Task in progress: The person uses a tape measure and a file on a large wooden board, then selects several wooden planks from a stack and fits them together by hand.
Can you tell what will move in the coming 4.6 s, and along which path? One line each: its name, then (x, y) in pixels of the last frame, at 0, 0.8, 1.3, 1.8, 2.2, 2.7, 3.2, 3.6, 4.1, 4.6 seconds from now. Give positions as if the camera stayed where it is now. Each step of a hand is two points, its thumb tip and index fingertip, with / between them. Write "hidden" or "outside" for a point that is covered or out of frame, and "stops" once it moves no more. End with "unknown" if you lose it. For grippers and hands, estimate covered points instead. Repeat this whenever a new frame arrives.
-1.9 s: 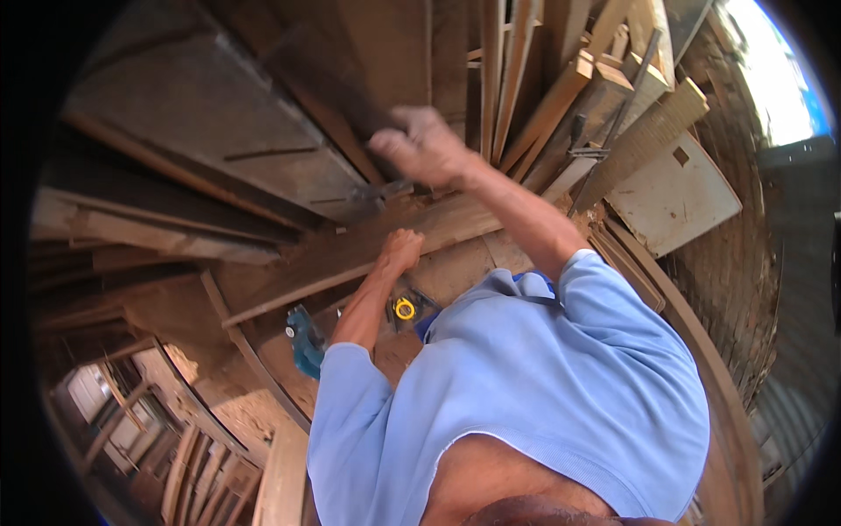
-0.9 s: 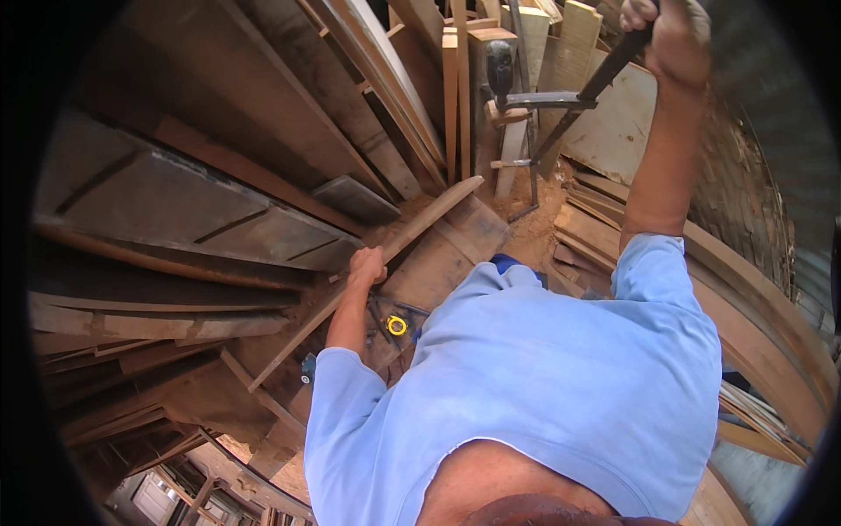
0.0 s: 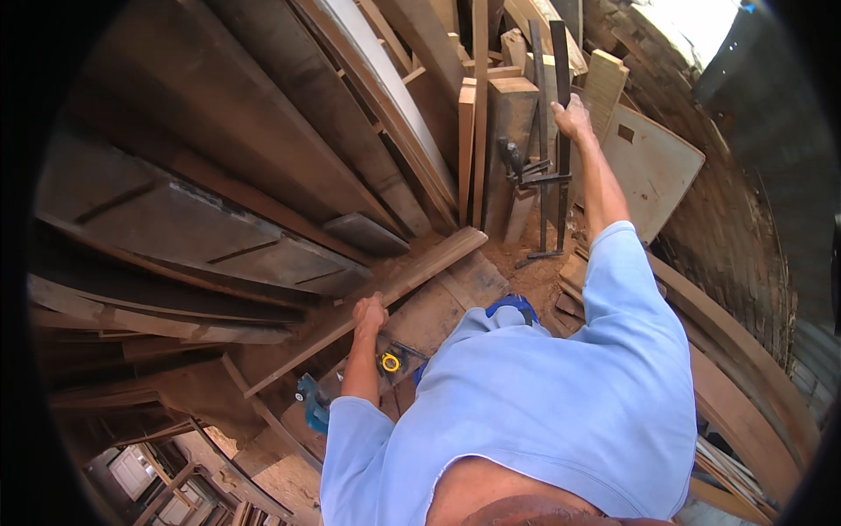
long black metal bar clamp: (564, 155) (524, 149) stops
large wooden board with glue-streaked edge: (368, 302) (364, 309) (353, 315) (336, 326) (345, 320) (358, 309) (367, 296) (359, 283) (342, 295) (351, 297)
left hand: (383, 311)/(378, 301) (400, 301)/(390, 289) (408, 299)/(392, 284) (392, 317)/(367, 303) (374, 324)/(346, 311) (377, 316)/(365, 304) (389, 306)/(387, 293) (368, 292)/(371, 279) (354, 298)/(357, 286) (370, 293)/(365, 285)
right hand: (553, 102)/(572, 95) (511, 201)/(517, 200) (482, 217)/(488, 213) (447, 257)/(456, 240) (444, 259)/(452, 247) (502, 209)/(511, 213) (475, 217)/(480, 222) (465, 192)/(470, 206) (460, 173)/(460, 187) (473, 185)/(471, 192)

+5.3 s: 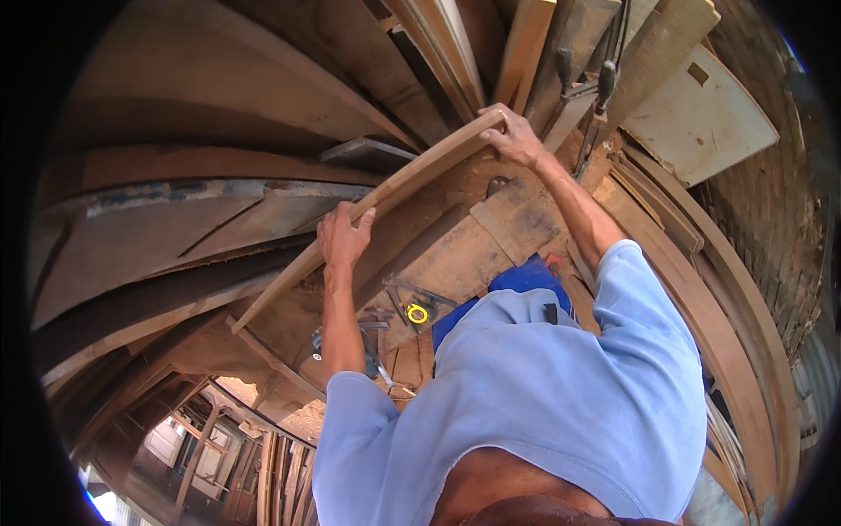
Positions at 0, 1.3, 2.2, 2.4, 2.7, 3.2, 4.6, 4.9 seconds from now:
large wooden board with glue-streaked edge: (368, 217) (391, 227) (276, 354) (271, 366) (258, 370) (285, 383) (309, 351) (332, 340)
left hand: (369, 212)/(351, 206) (354, 240)/(334, 234) (189, 423)/(182, 372) (192, 452)/(173, 402) (190, 444)/(175, 400) (206, 465)/(181, 422) (204, 479)/(203, 456) (213, 489)/(212, 466)
right hand: (479, 135)/(486, 115) (487, 184)/(514, 149) (270, 514)/(207, 485) (616, 249)/(639, 166) (504, 146)/(463, 163) (550, 132)/(535, 161) outside outside

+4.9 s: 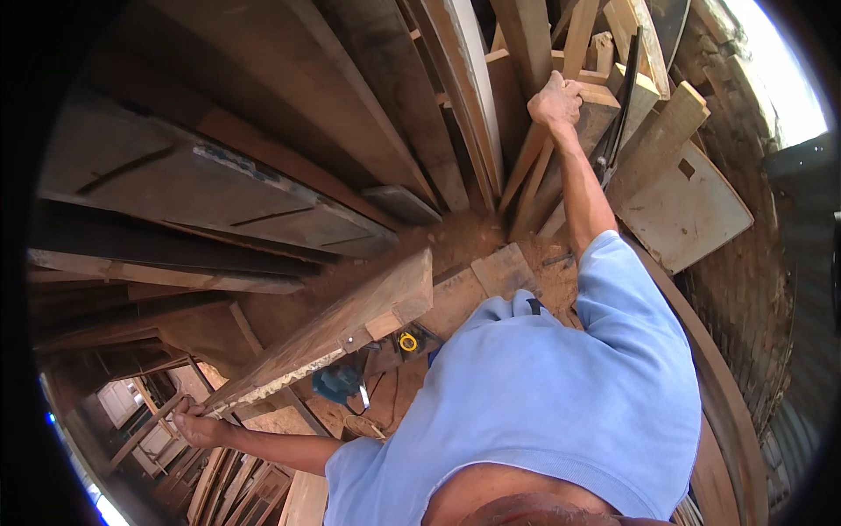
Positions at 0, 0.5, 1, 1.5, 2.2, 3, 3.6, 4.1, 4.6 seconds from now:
large wooden board with glue-streaked edge: (335, 331) (332, 324) (312, 320) (329, 318) (317, 319) (320, 324) (320, 314) (327, 313) (318, 323)
long wooden plank: (572, 66) (572, 66) (570, 68) (575, 62) (595, 98) (588, 84) (593, 138) (623, 227) (499, 208)
short orange-brown wooden plank: (530, 151) (521, 181) (537, 142) stops
left hand: (179, 417)/(186, 399) (170, 407)/(177, 390) (168, 398)/(174, 382) (171, 403)/(177, 386) (171, 394)/(176, 377) (181, 399)/(191, 384) stops
right hand: (540, 97)/(557, 79) (523, 158)/(545, 131) (559, 84)/(578, 85) (570, 44)/(573, 40) (589, 55)/(602, 56) (579, 56)/(584, 49) (588, 106)/(579, 99) (675, 134)/(628, 102) (570, 95)/(502, 70)

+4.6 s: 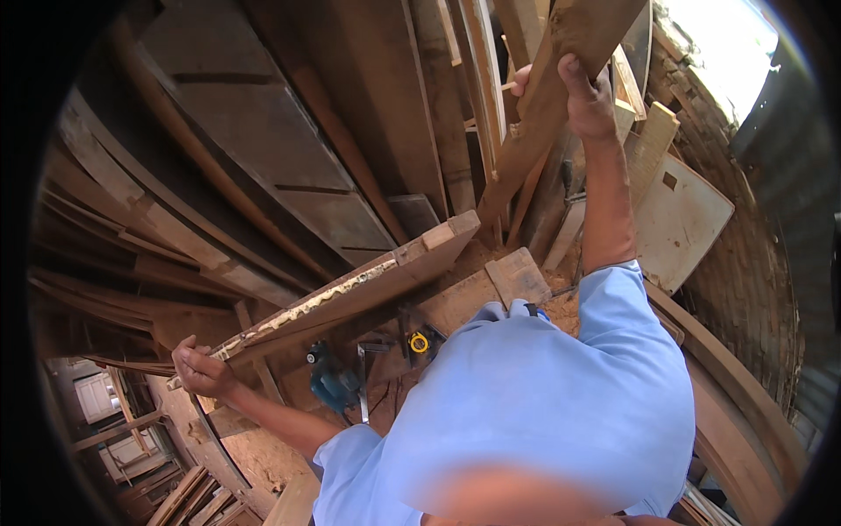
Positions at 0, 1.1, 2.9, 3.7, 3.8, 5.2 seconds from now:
large wooden board with glue-streaked edge: (348, 292) (352, 298) (342, 283) (293, 326) (292, 330) (352, 322)
long wooden plank: (549, 99) (530, 93) (492, 78) stops
left hand: (183, 353)/(193, 338) (183, 358)/(194, 345) (178, 330)/(187, 317) (187, 307)/(195, 299) (187, 311)/(195, 302) outside
right hand: (573, 62)/(532, 64) outside (521, 177)/(519, 181) (412, 212)/(416, 191) (413, 213)/(417, 192) (433, 251)/(445, 228)

